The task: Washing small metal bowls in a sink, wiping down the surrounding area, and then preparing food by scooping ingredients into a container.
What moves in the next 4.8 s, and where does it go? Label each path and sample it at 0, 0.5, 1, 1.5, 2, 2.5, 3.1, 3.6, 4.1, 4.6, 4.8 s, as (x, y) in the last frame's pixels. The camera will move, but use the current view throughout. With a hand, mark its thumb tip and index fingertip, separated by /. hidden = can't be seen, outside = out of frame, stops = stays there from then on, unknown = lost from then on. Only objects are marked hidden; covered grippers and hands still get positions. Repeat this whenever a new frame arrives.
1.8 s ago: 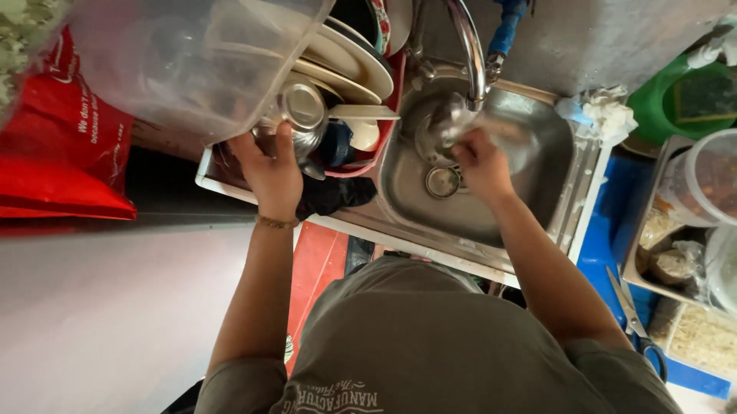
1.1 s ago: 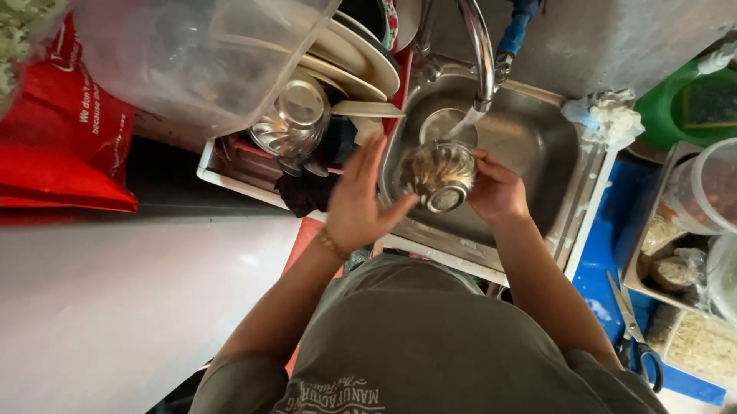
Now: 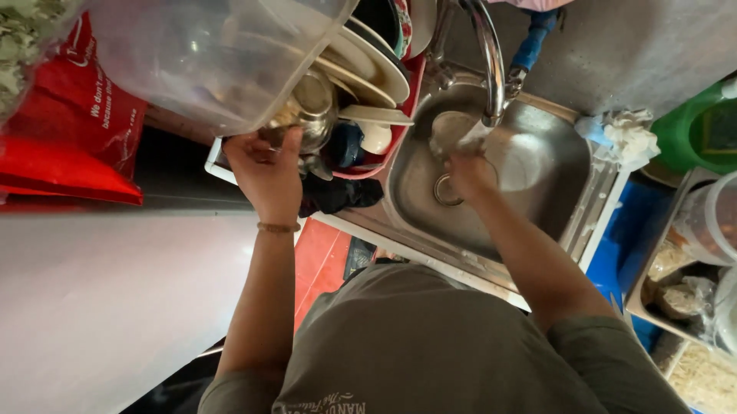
fluted metal bowl: (454, 136) (454, 146) (467, 130) (466, 143) (480, 156) (447, 181) (465, 146) (410, 160) (296, 112) (311, 117) (308, 121)
left hand: (295, 130)/(252, 134) (318, 142)/(248, 128) (404, 209)/(398, 188) (431, 211)/(436, 193) (426, 213)/(430, 198) (429, 207)/(434, 181) (450, 184)/(448, 181) (374, 185)/(372, 181) (304, 149)/(277, 145) (333, 157)/(262, 133) (339, 161)/(260, 136)
right hand: (449, 168)/(453, 159) (479, 124)/(472, 140) (456, 162)/(460, 165) (466, 175)/(458, 175) (487, 186)/(481, 193) (463, 178)/(464, 163) (470, 182)/(465, 184) (477, 95)/(454, 96) (455, 77)/(444, 77) (490, 149)/(496, 131) (574, 153)/(598, 121)

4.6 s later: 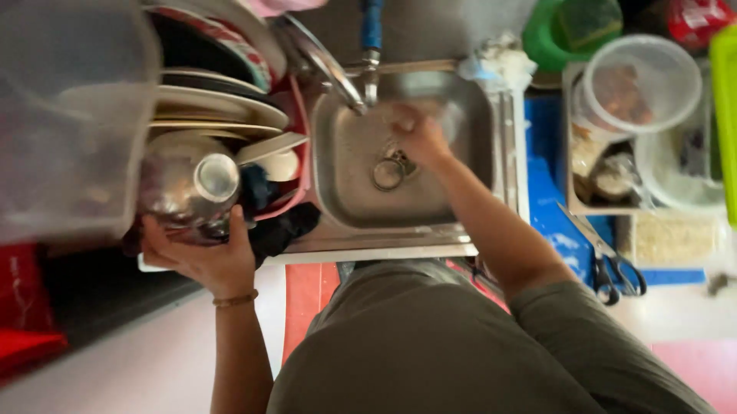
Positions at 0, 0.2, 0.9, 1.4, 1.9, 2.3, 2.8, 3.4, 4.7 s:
crumpled white wipe: (507, 61) (501, 61) (501, 70) (511, 66) (444, 123) (369, 125) hidden hidden hidden
left hand: (234, 206)/(146, 218) (241, 207)/(144, 223) (269, 229)/(176, 233) (450, 152)/(461, 122) (437, 127)/(441, 111) (348, 105)/(345, 77) (370, 121)/(341, 106) (349, 120)/(330, 101) (365, 132)/(324, 111)
right hand: (395, 126)/(394, 106) (467, 96)/(470, 60) (491, 101)/(499, 73) (515, 65)/(526, 59) (440, 134)/(435, 139) (365, 125)/(362, 110) (371, 120)/(361, 117) (374, 100)/(367, 104) (443, 122)/(455, 113)

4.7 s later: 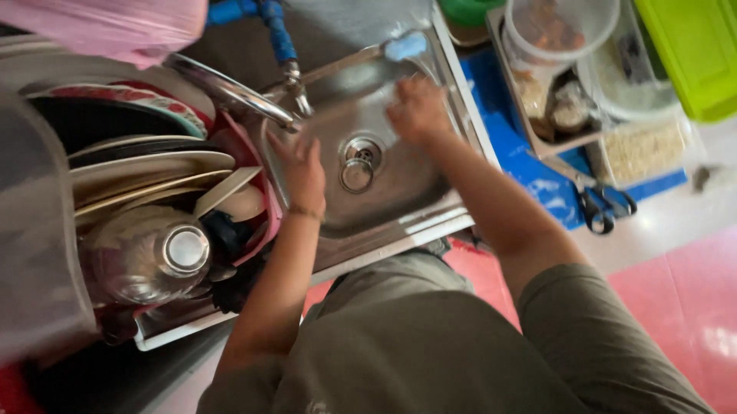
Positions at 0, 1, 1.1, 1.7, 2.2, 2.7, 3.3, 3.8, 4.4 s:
crumpled white wipe: hidden (410, 212) (374, 227) (367, 201) (389, 201) (416, 187) (449, 171) (477, 184) (525, 223)
black cloth: (236, 287) (236, 287) (236, 287) (259, 260) (285, 249) (330, 222) (339, 177) (345, 90) (351, 102)
dark brown rag: hidden hidden hidden hidden hidden hidden (356, 210) (368, 127) (387, 123)
left hand: (313, 140)/(268, 133) (327, 251)/(291, 241) (330, 261)/(289, 253) (291, 257)/(262, 249) (311, 259)/(275, 246) (332, 235)/(314, 215) (326, 187)/(311, 173) (347, 97)/(327, 84) (308, 132)/(267, 106)
right hand: (387, 106)/(397, 95) (407, 238)/(396, 219) (380, 251)/(365, 233) (379, 208)/(369, 196) (393, 204)/(390, 189) (374, 196)/(376, 190) (440, 175)/(445, 160) (477, 206)/(476, 182) (513, 237)/(545, 212)

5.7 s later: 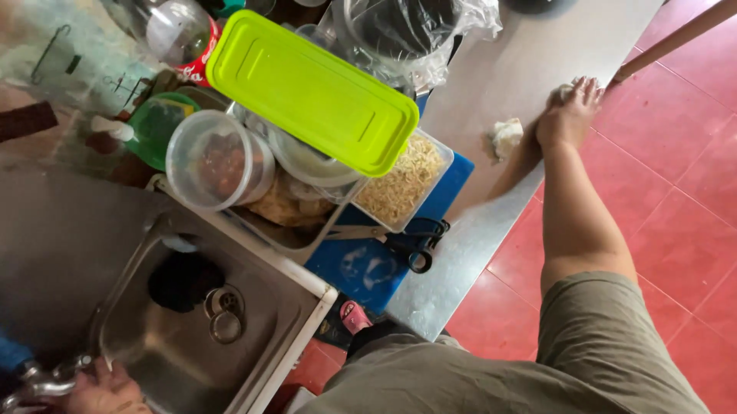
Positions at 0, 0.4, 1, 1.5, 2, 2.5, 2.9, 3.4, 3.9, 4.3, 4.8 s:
crumpled white wipe: (569, 91) (467, 55) (526, 123) (573, 89) (508, 192) (406, 294) (424, 296) (349, 254) (377, 297) (356, 302) (339, 263)
black-handled scissors: (391, 238) (391, 238) (391, 238) (391, 238) (391, 238) (397, 232) (394, 220) stops
left hand: (85, 362)/(97, 345) (72, 377)/(84, 358) (126, 340)/(122, 332) (128, 364)/(101, 376) (188, 333)/(169, 323) (376, 237)/(382, 223) (355, 240)/(352, 239) (367, 307)/(376, 299) (368, 307)/(377, 296) (363, 302)/(373, 294) (334, 326)/(347, 318)
right hand: (560, 95)/(585, 74) (474, 67)/(482, 40) (519, 155)/(513, 125) (586, 90)/(591, 67) (508, 203)/(503, 179) (414, 315)/(401, 296) (429, 311)/(424, 293) (356, 263)/(345, 250) (380, 300)/(366, 291) (364, 313)/(351, 301) (346, 295)/(332, 288)

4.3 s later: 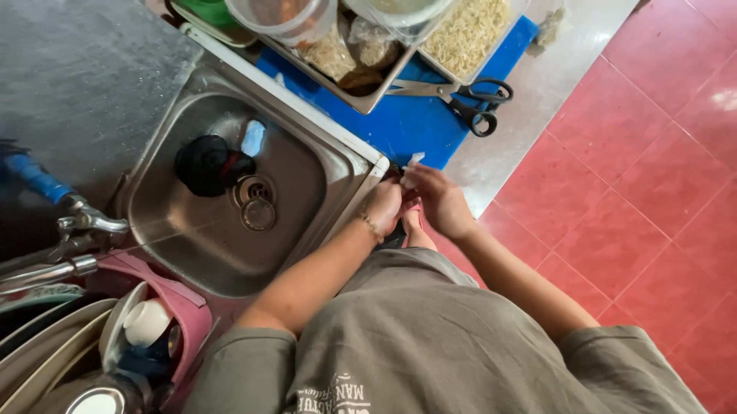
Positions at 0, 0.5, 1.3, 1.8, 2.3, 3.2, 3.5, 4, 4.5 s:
crumpled white wipe: (411, 171) (397, 127) (406, 173) (394, 120) stops
black cloth: (205, 166) (205, 166) (205, 166) (205, 166) (205, 166) (205, 166) (205, 166) (162, 209) (163, 204)
dark brown rag: (238, 168) (238, 168) (238, 168) (238, 168) (238, 168) (238, 168) (238, 168) (220, 166) (197, 181)
left hand: (408, 183)/(416, 178) (389, 195)/(400, 189) (206, 184)/(209, 180) (132, 210)/(128, 204) (154, 191)/(154, 188) (178, 180)/(173, 181) (223, 170)/(205, 177) (162, 197)/(140, 203) (160, 210)/(128, 211)
right hand: (421, 180)/(408, 167) (406, 158)/(390, 153) (406, 175)/(403, 162) (407, 159)/(406, 125) (443, 192)/(440, 187) (156, 218)/(154, 209) (189, 198)/(187, 186) (241, 168)/(221, 146) (186, 173)/(192, 159)

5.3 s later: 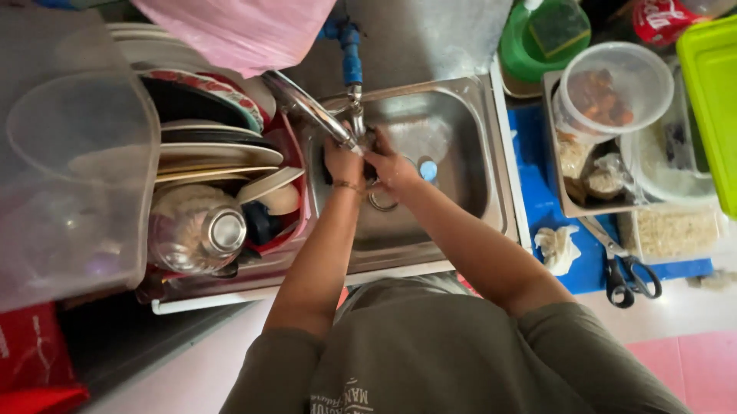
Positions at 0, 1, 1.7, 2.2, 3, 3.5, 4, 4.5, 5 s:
black cloth: (366, 163) (339, 164) (339, 164) (339, 164) (339, 164) (339, 164) (339, 164) (339, 164) (359, 159)
dark brown rag: (373, 155) (372, 171) (370, 159) (365, 136) (377, 164) (397, 154) (418, 144) (439, 133) (469, 89)
left hand: (358, 136)/(347, 132) (377, 125)/(382, 146) (355, 139)/(357, 146) (356, 148)/(346, 134) (400, 158)/(388, 153) (408, 123)/(411, 138) (392, 138)/(402, 149) (427, 139)/(410, 126) (358, 179)/(353, 168)
right hand: (361, 144)/(376, 130) (373, 179)/(374, 179) (350, 142)/(358, 138) (350, 138)/(358, 126) (370, 190)/(371, 178) (402, 183)/(399, 183) (404, 183)/(406, 180) (458, 130)/(451, 112) (457, 125)/(462, 85)

